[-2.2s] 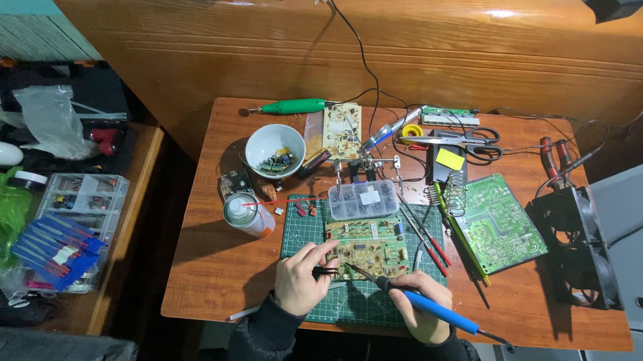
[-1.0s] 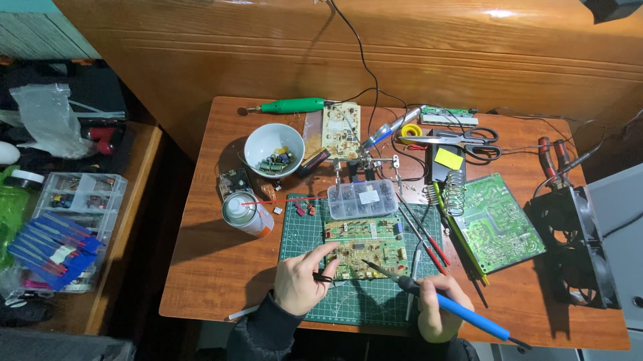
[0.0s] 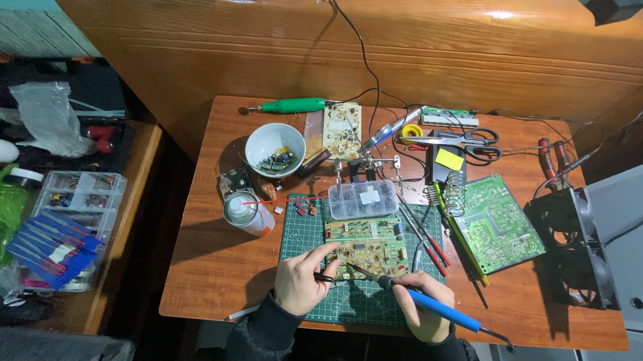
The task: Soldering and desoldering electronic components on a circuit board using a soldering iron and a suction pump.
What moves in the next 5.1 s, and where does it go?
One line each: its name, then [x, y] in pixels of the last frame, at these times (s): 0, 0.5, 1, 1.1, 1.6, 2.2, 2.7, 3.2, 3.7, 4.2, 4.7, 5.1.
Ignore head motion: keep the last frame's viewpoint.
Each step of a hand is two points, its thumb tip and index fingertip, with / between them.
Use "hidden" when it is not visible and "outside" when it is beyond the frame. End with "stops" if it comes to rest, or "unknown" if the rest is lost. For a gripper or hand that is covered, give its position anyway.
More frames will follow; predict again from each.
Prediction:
blue soldering iron: [427, 303] [427, 303] [427, 302] [427, 302] [429, 303] [427, 302] [427, 303] [433, 304] [444, 306] [429, 311] [441, 306] [435, 303]
right hand: [397, 284]/[396, 283] [398, 284]/[397, 283] [399, 284]/[398, 283] [397, 284]/[396, 284] [400, 283]/[398, 284] [399, 283]/[397, 284] [399, 283]/[398, 285] [412, 284]/[408, 283] [424, 287]/[418, 289] [402, 286]/[400, 293] [423, 283]/[416, 290] [413, 281]/[408, 287]

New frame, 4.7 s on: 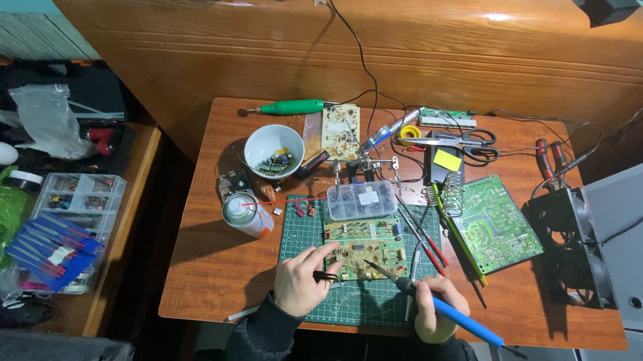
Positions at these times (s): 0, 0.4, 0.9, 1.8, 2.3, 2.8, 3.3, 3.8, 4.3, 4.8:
blue soldering iron: [440, 306] [434, 303] [434, 302] [437, 304] [442, 307] [438, 311] [431, 310] [437, 311] [452, 308] [453, 309]
black tweezers: [325, 276] [326, 278] [327, 278] [327, 278] [327, 278] [328, 280] [328, 279] [328, 279] [322, 266] [324, 262]
left hand: [339, 263]/[338, 244] [342, 267]/[340, 248] [343, 268]/[341, 247] [343, 268]/[341, 248] [345, 270]/[342, 248] [346, 271]/[343, 247] [347, 272]/[343, 248] [346, 272]/[343, 248] [329, 256]/[329, 240] [317, 259]/[329, 236]
right hand: [422, 282]/[415, 290] [412, 281]/[407, 287] [412, 281]/[407, 287] [415, 280]/[409, 287] [426, 285]/[418, 290] [416, 288]/[412, 295] [409, 287]/[406, 294] [420, 289]/[416, 293] [445, 287]/[435, 292] [446, 287]/[436, 290]

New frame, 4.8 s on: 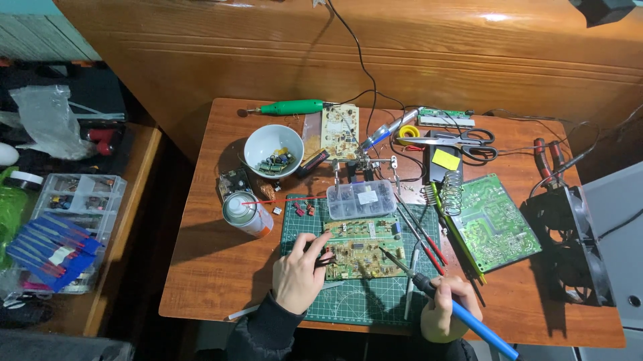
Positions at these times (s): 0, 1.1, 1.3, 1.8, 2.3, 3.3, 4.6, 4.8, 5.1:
tan and green circuit board: [364, 248] [377, 259] [379, 261] [378, 266] [369, 269] [367, 258] [366, 262] [366, 257] [367, 256]
black tweezers: [323, 262] [331, 279] [333, 277] [335, 288] [342, 306] [359, 299] [354, 294] [359, 290] [329, 276]
translucent hot glue stick: [247, 311] [247, 311] [247, 311] [247, 311] [260, 299] stops
left hand: [317, 258]/[328, 236] [344, 269]/[344, 258] [344, 279]/[350, 254] [354, 297]/[350, 271] [364, 310]/[346, 298] [378, 296]/[361, 275] [370, 285]/[353, 281] [373, 282]/[359, 274] [347, 269]/[336, 256]
right hand: [445, 285]/[435, 289] [449, 285]/[438, 285] [448, 285]/[438, 286] [450, 286]/[439, 285] [449, 286]/[439, 286] [426, 285]/[421, 291] [437, 285]/[430, 288] [433, 284]/[426, 287] [422, 281]/[418, 289]

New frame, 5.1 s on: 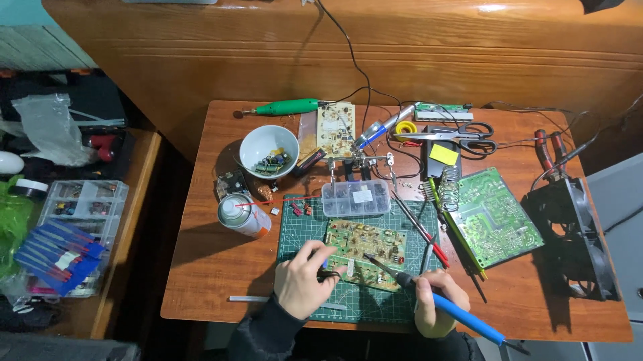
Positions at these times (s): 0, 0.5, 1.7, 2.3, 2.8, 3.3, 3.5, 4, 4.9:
blue soldering iron: [439, 303] [438, 305] [427, 306] [428, 304] [427, 304] [423, 308] [422, 307] [425, 304] [426, 304]
left hand: [345, 267]/[335, 255] [354, 289]/[337, 264] stops
right hand: [420, 279]/[416, 287] [416, 282]/[412, 289] [408, 280]/[406, 288] [407, 280]/[405, 287] [405, 281]/[403, 290] [404, 283]/[404, 293] [404, 282]/[405, 295] [407, 281]/[405, 290] [408, 279]/[405, 288]

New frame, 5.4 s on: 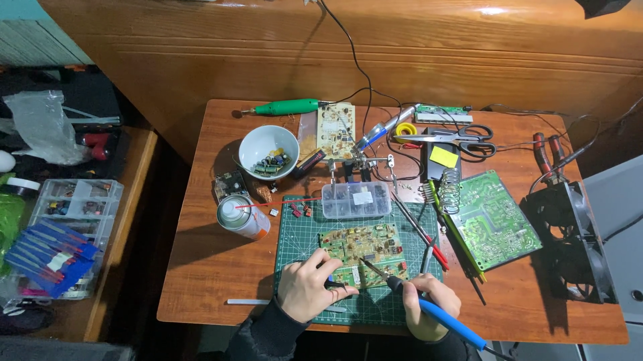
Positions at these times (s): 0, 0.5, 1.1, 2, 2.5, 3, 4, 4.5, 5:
left hand: [357, 292]/[338, 266] [359, 292]/[339, 266] [355, 296]/[341, 242] [358, 296]/[343, 249] [358, 294]/[343, 248] [358, 295]/[343, 248] [358, 296]/[343, 248] [357, 298]/[338, 240] [351, 294]/[338, 237]

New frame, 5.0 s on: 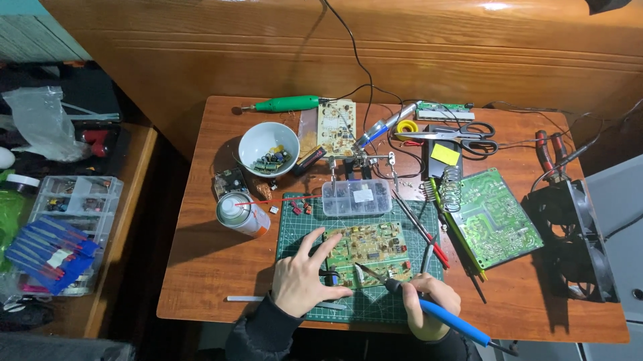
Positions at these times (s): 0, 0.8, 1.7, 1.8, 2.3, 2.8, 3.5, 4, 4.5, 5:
left hand: [352, 291]/[339, 235] [353, 288]/[343, 232] [353, 288]/[343, 232] [353, 289]/[343, 232] [353, 289]/[343, 232] [353, 290]/[343, 232] [353, 290]/[342, 233] [356, 289]/[343, 237] [333, 256]/[329, 235] [331, 254]/[331, 235]
right hand: [406, 282]/[406, 295] [405, 281]/[405, 291] [407, 279]/[406, 290] [405, 279]/[405, 289] [408, 279]/[409, 290] [401, 283]/[402, 292] [401, 286]/[401, 295] [421, 282]/[416, 292] [408, 283]/[407, 293] [404, 280]/[404, 292]

